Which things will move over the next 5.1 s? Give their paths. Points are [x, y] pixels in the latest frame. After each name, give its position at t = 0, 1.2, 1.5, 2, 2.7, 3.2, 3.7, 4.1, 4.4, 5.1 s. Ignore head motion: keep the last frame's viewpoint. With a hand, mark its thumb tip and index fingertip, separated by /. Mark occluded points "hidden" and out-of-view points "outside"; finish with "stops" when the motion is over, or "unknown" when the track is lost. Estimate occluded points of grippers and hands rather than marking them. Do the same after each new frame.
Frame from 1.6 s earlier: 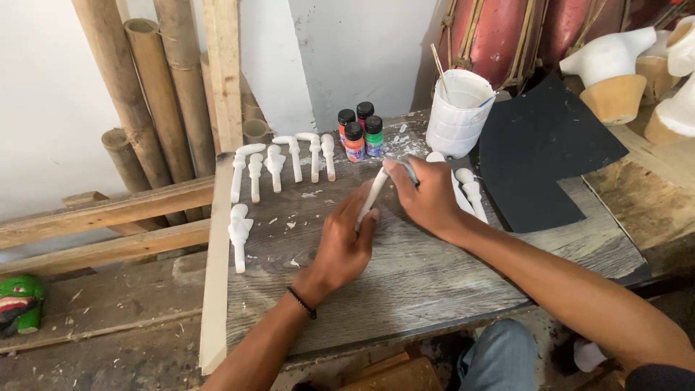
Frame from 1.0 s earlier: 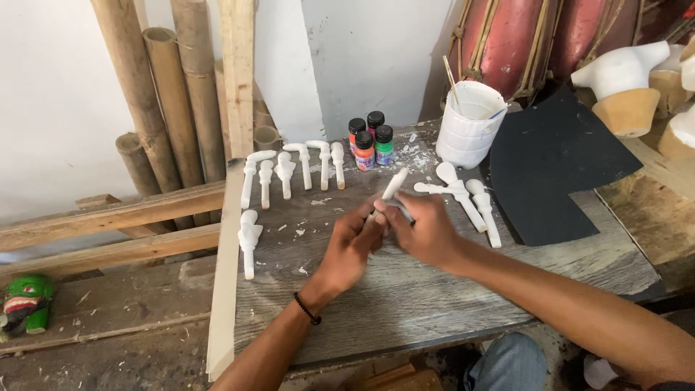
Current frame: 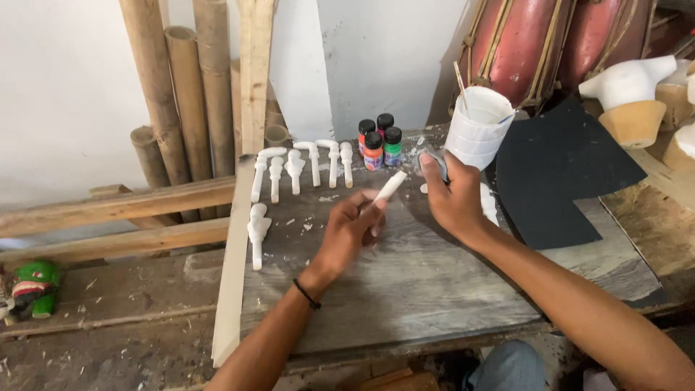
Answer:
small folded gray sandpaper: [435, 164] [426, 165] [404, 194] [405, 179] [404, 186] [404, 180] stops
left hand: [379, 201]/[389, 201] [386, 210]/[394, 195] [382, 211]/[393, 201] [380, 213]/[391, 206] [380, 213]/[390, 212] [381, 211]/[390, 221] [382, 209]/[394, 206] [381, 210]/[392, 211] [385, 210]/[392, 222] [382, 211]/[393, 207]
right hand: [429, 157]/[439, 188] [413, 161]/[430, 166] [385, 194]/[410, 216] [394, 177]/[418, 202] [384, 189]/[407, 212] [389, 182]/[412, 204] [393, 182]/[418, 203] [387, 194]/[410, 208] [390, 186]/[411, 201] [393, 184]/[414, 201]

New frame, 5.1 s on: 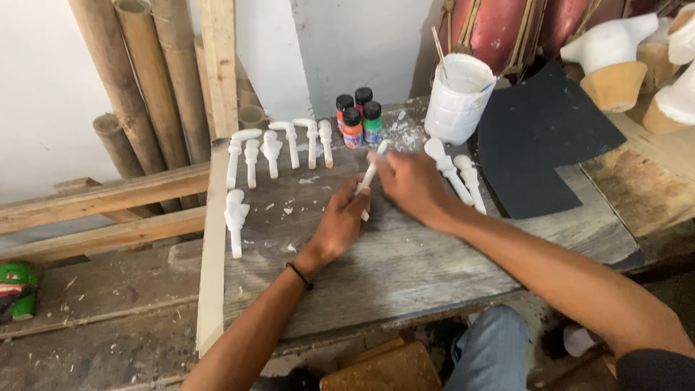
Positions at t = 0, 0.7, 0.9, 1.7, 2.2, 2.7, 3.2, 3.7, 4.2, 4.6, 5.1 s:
white carved puppet arm: [368, 177] [362, 168] [359, 165] [343, 166] [344, 165] [349, 167] [354, 167] [359, 157] [358, 158] [364, 159] [368, 162]
small folded gray sandpaper: [386, 160] [410, 140] [405, 145] [386, 163] [399, 154] [398, 153] [407, 158] [410, 152] [396, 164] [395, 169] [392, 170]
left hand: [363, 192]/[375, 188] [363, 184]/[370, 177] [356, 185]/[358, 168] [342, 183]/[334, 169] [340, 180]/[337, 164] [344, 174]/[345, 165] [351, 182]/[349, 164] [359, 180]/[353, 160] [354, 173]/[354, 162] [373, 187]/[368, 159] [378, 198]/[364, 166]
right hand: [372, 164]/[395, 181] [402, 134]/[394, 127] [398, 141]/[382, 130] [369, 170]/[371, 144] [381, 148]/[374, 129] [381, 145]/[373, 135] [385, 152]/[382, 146] [390, 145]/[389, 139] [377, 160]/[383, 161] [375, 164]/[383, 164] [372, 166]/[380, 162]

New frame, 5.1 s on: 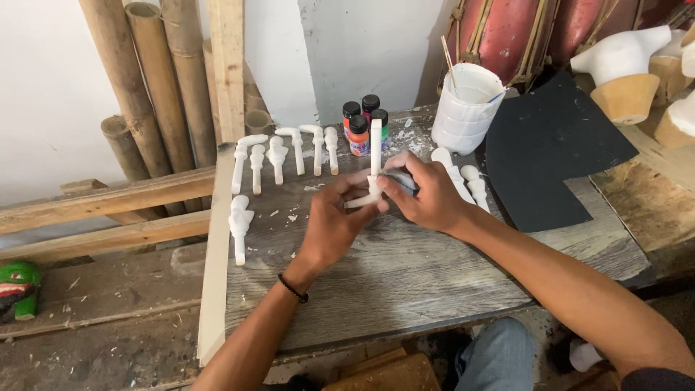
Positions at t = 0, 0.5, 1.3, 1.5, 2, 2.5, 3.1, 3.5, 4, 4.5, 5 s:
left hand: [385, 207]/[371, 174] [383, 201]/[367, 163] [385, 205]/[373, 178] [382, 207]/[373, 179] [380, 204]/[373, 176] [379, 205]/[371, 176] [372, 207]/[371, 180] [380, 200]/[370, 175] [372, 196]/[365, 177] [375, 208]/[374, 180] [382, 205]/[373, 175]
right hand: [379, 175]/[388, 171] [380, 180]/[386, 171] [380, 175]/[393, 185] [378, 180]/[396, 189] [371, 182]/[389, 181] [377, 191]/[389, 185] [370, 195]/[387, 185] [375, 181]/[385, 180] [375, 183]/[377, 172] [378, 187]/[392, 182] [382, 175]/[391, 178]

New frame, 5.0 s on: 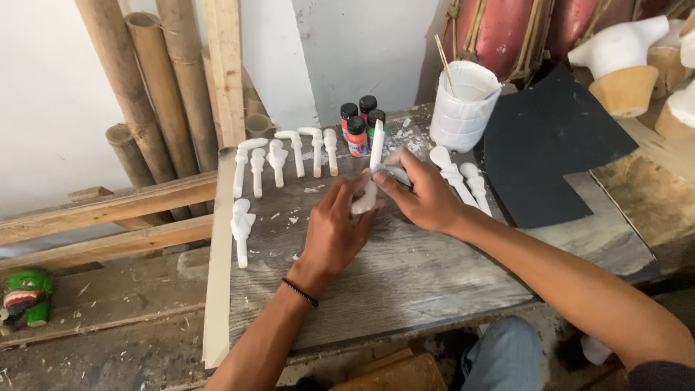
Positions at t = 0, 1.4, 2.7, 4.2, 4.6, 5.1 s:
small folded gray sandpaper: [395, 174] [407, 168] [396, 182] [400, 168] [396, 172] [403, 158]
left hand: [380, 204]/[370, 175] [366, 185]/[384, 188] [380, 200]/[362, 187] [382, 196]/[379, 180] [378, 191]/[377, 189] [385, 195]/[373, 168]
right hand: [380, 175]/[388, 178] [386, 161]/[377, 155] [379, 177]/[392, 179] [374, 165]/[392, 187] [370, 174]/[377, 188] [393, 152]/[392, 167]

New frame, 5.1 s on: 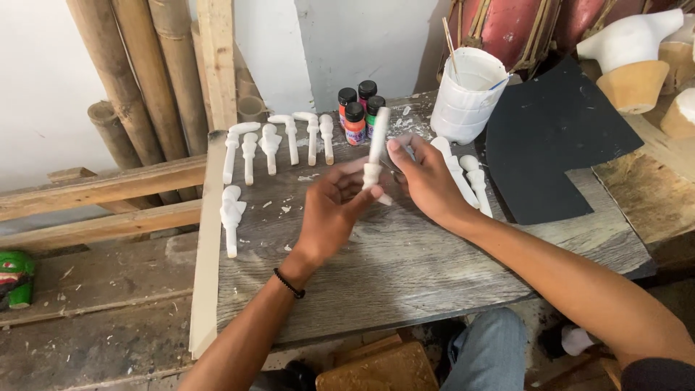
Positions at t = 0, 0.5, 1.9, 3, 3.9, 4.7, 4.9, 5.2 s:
small folded gray sandpaper: [403, 150] [398, 171] [398, 173] [401, 168] [402, 170] [402, 167] [396, 179] [400, 177]
left hand: [384, 189]/[371, 159] [386, 201]/[376, 165] [386, 196]/[375, 161] [385, 198]/[373, 166] [386, 201]/[368, 171] [387, 204]/[369, 175] [390, 205]/[373, 180] [390, 204]/[373, 180]
right hand: [393, 144]/[391, 159] [378, 167]/[384, 170] [382, 170]/[388, 167] [382, 165]/[388, 167] [386, 167]/[393, 168] [386, 166]/[397, 161] [376, 177]/[384, 171] [389, 175]/[395, 168]

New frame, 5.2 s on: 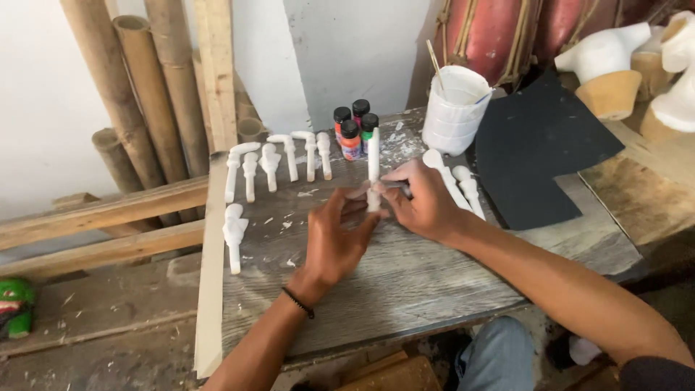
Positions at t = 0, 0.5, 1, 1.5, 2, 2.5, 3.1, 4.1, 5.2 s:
small folded gray sandpaper: [395, 187] [386, 191] [391, 193] [404, 171] [401, 175] [398, 179] [398, 176] [404, 161] [389, 194]
left hand: [387, 213]/[369, 191] [382, 212]/[370, 195] [391, 217]/[376, 192] [376, 208]/[356, 180] [380, 206]/[372, 181] [375, 199]/[378, 190] [370, 197]/[380, 184] [381, 210]/[376, 177] [369, 208]/[370, 193]
right hand: [384, 185]/[390, 179] [371, 192]/[378, 184] [376, 197]/[385, 188] [391, 168]/[398, 165] [373, 168]/[377, 177] [368, 183]/[380, 191] [370, 181]/[379, 190] [383, 157]/[392, 179] [372, 191]/[382, 187]

